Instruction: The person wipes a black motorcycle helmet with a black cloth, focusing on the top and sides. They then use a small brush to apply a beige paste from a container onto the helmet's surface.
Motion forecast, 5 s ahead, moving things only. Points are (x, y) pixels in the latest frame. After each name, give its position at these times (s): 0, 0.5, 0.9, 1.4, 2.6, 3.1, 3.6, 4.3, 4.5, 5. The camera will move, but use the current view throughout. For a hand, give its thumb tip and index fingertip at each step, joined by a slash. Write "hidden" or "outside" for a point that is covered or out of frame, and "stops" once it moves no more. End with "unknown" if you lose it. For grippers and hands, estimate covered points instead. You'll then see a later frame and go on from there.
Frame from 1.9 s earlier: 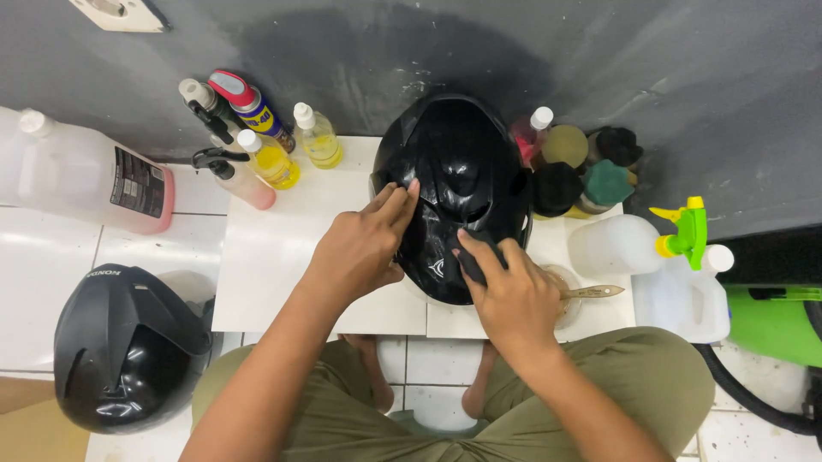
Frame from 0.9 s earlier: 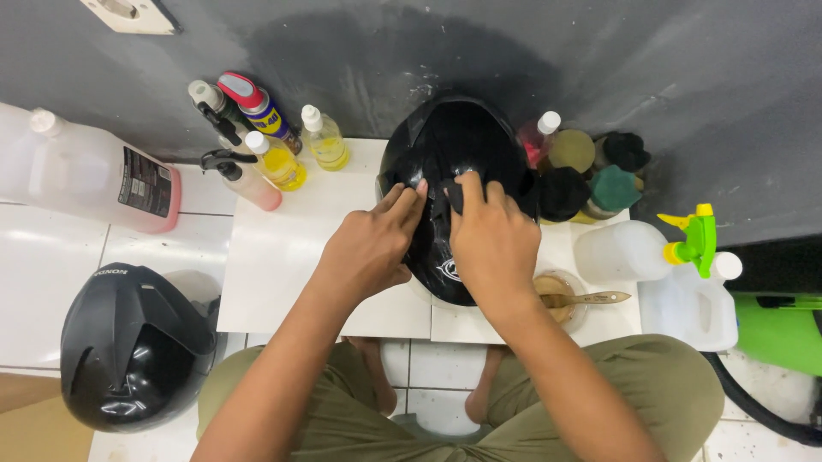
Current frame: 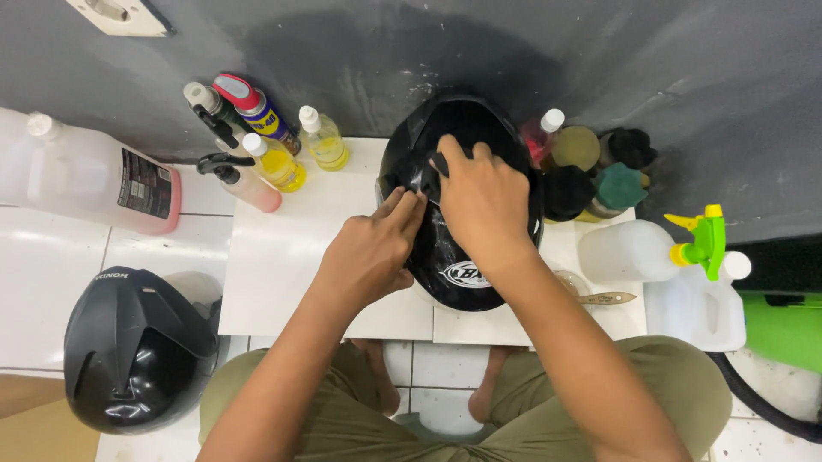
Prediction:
black cloth: (439, 163) (419, 175) (420, 188) hidden (431, 212) (451, 274) (465, 292) (459, 269) (448, 236) (455, 237)
left hand: (397, 266)/(420, 202) (398, 265)/(417, 203) (396, 270)/(411, 209) (399, 266)/(413, 195) (400, 268)/(412, 187) stops
right hand: (437, 162)/(449, 160) (433, 196)/(433, 160) (437, 203)/(434, 171) (431, 169)/(431, 148) (432, 221)/(423, 203) (460, 287)/(442, 260) (476, 303)/(456, 281) (466, 283)/(447, 259) (451, 260)/(437, 230) (454, 255)/(444, 225)

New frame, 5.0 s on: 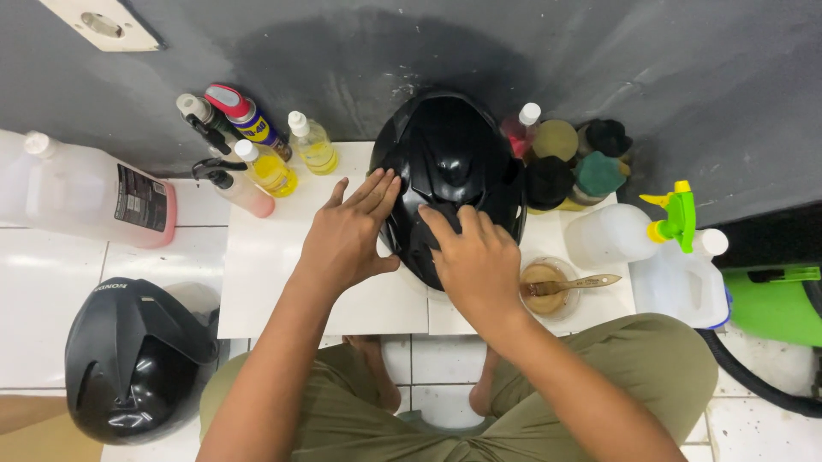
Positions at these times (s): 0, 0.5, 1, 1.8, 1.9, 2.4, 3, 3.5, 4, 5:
black cloth: (438, 223) (420, 220) (425, 224) (439, 239) (442, 239) (388, 191) (393, 209) (407, 209) (435, 225) (374, 188)
left hand: (392, 258)/(399, 179) (391, 259)/(399, 179) (393, 260)/(399, 180) (439, 272)/(424, 216) (453, 276)/(426, 212) (373, 209)/(370, 176) (402, 237)/(400, 185) (412, 230)/(425, 195) (428, 253)/(453, 234) (378, 207)/(378, 177)
right hand: (439, 242)/(427, 213) (425, 241)/(415, 207) (421, 247)/(416, 214) (449, 261)/(442, 194) (464, 256)/(444, 207) (468, 194)/(457, 193) (463, 198)/(455, 197) (460, 203)/(452, 194) stops

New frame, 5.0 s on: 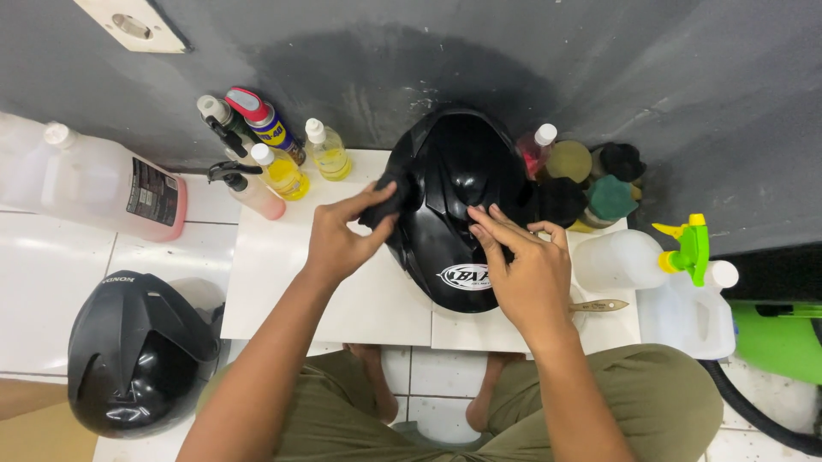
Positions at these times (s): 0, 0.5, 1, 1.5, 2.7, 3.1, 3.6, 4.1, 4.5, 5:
black cloth: (388, 201) (392, 208) (375, 206) (368, 190) (371, 197) (400, 211) (392, 223) (368, 200) (376, 194) (409, 235)
left hand: (391, 220)/(393, 191) (399, 230)/(395, 199) (388, 210)/(375, 184) (377, 196)/(368, 174) (382, 207)/(377, 188) (398, 234)/(407, 215) (397, 235)/(397, 226) (374, 204)/(370, 196) (381, 208)/(383, 192) (406, 263)/(416, 259)

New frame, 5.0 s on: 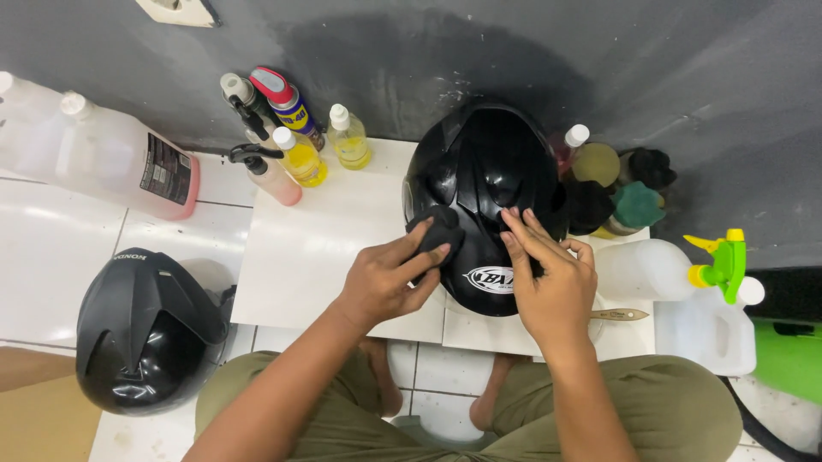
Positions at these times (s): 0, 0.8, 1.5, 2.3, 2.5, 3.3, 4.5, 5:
black cloth: (438, 234) (410, 207) (406, 213) (404, 205) (394, 191) (391, 190) (413, 205) (434, 240)
left hand: (432, 262)/(444, 258) (412, 228)/(417, 213) (413, 229)/(416, 218) (412, 216)/(410, 206) (403, 197)/(399, 186) (402, 197)/(395, 184) (420, 221)/(419, 214) (422, 259)/(435, 262)

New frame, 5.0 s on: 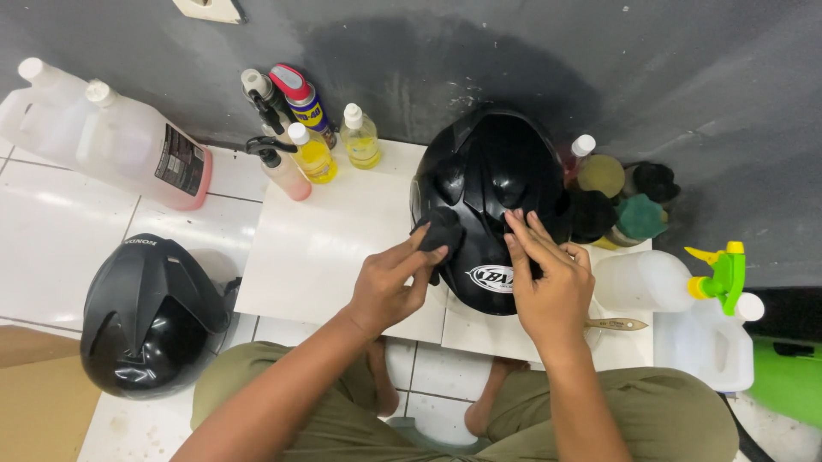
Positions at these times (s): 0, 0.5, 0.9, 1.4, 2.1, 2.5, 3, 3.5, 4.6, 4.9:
black cloth: (441, 236) (401, 181) (406, 187) (407, 208) (443, 244) (444, 231) (463, 268) (432, 241) (516, 277) (502, 312)
left hand: (428, 254)/(441, 257) (406, 185)/(403, 176) (413, 195)/(408, 184) (410, 219)/(410, 208) (431, 265)/(443, 269) (439, 251)/(454, 247) (460, 300)/(479, 231) (416, 252)/(454, 190) (416, 263)/(449, 180) (418, 261)/(444, 181)
right hand: (509, 236)/(504, 214) (509, 236)/(504, 215) (507, 237)/(504, 214) (510, 239)/(506, 214) (511, 238)/(506, 215) (508, 241)/(506, 216) (442, 294)/(479, 230) (428, 254)/(425, 219) (503, 283)/(521, 255) (489, 326)/(499, 298)

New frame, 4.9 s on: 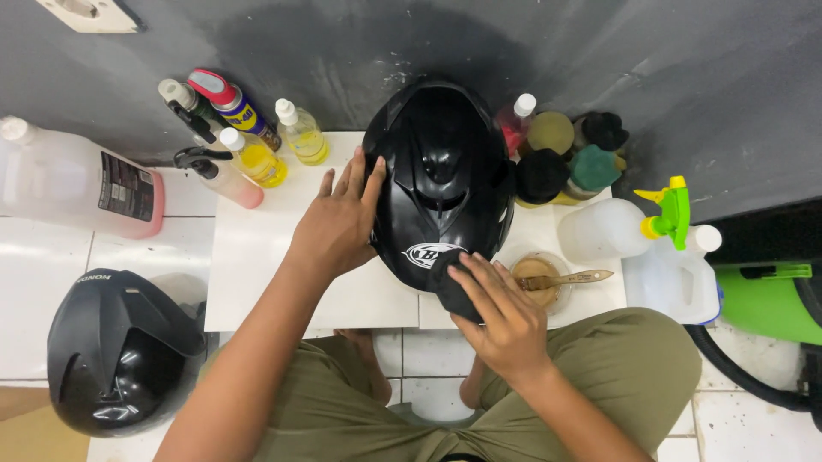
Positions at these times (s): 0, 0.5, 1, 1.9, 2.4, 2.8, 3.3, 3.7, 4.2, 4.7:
black cloth: (455, 285) (476, 241) (494, 207) (499, 240) (517, 183) (514, 214) (530, 195) (532, 178) (525, 216) (527, 217)
right hand: (445, 301)/(448, 271) (469, 253)/(475, 221) (486, 212)/(494, 182) (489, 244)/(501, 215) (509, 181)/(522, 159) (504, 212)/(517, 186) (528, 188)/(533, 177) (531, 171)/(536, 159) (526, 207)/(532, 203) (526, 208)/(532, 204)

